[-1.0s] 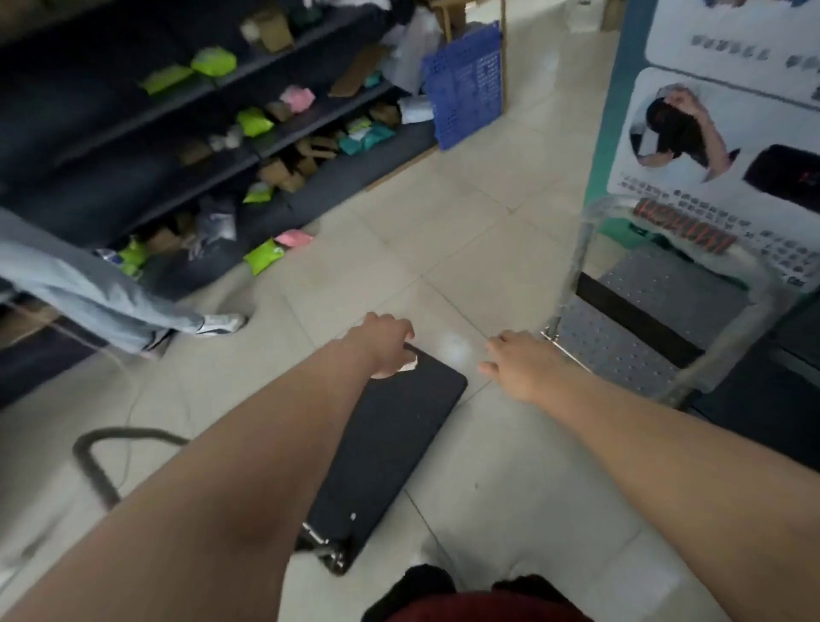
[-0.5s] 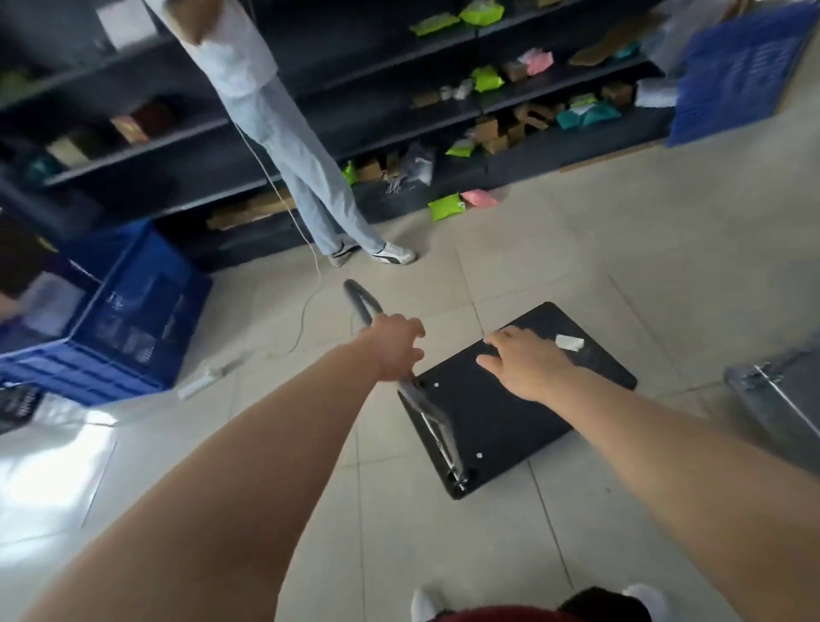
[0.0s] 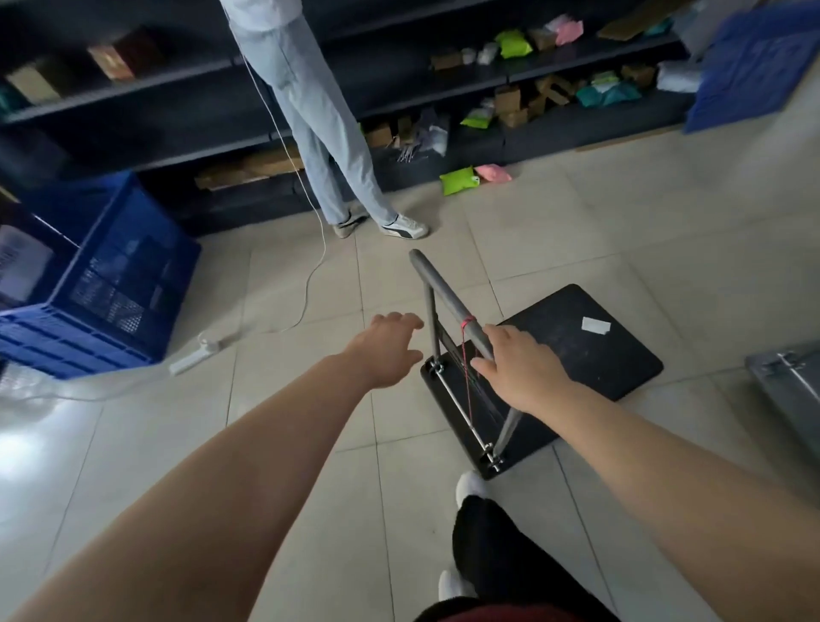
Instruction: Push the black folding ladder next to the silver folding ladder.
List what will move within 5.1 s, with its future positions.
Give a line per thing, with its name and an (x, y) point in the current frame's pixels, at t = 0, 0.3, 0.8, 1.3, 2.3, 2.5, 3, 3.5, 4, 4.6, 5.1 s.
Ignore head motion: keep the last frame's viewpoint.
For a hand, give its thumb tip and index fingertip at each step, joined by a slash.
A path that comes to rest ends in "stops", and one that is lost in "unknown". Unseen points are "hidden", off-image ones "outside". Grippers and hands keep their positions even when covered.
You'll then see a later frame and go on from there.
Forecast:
black folding platform cart: (545, 353) (545, 353) (529, 365) (547, 346) (595, 340) (608, 331) (648, 298) (699, 276) (751, 275) (792, 269) (809, 268)
left hand: (417, 351)/(418, 321) (422, 296)/(436, 259) (475, 288)/(473, 299) (456, 262)/(480, 252) (564, 253)/(566, 253) (589, 241)/(590, 242) (643, 193)/(655, 186) (732, 148)/(730, 148) (807, 129)/(802, 130) outside outside
right hand: (473, 355)/(484, 330) (498, 323)/(499, 320) (467, 319)/(477, 301) (501, 301)/(507, 283) (634, 298)/(630, 283) (660, 282)/(658, 268) (725, 216)/(724, 209) (805, 174)/(808, 170) outside outside outside

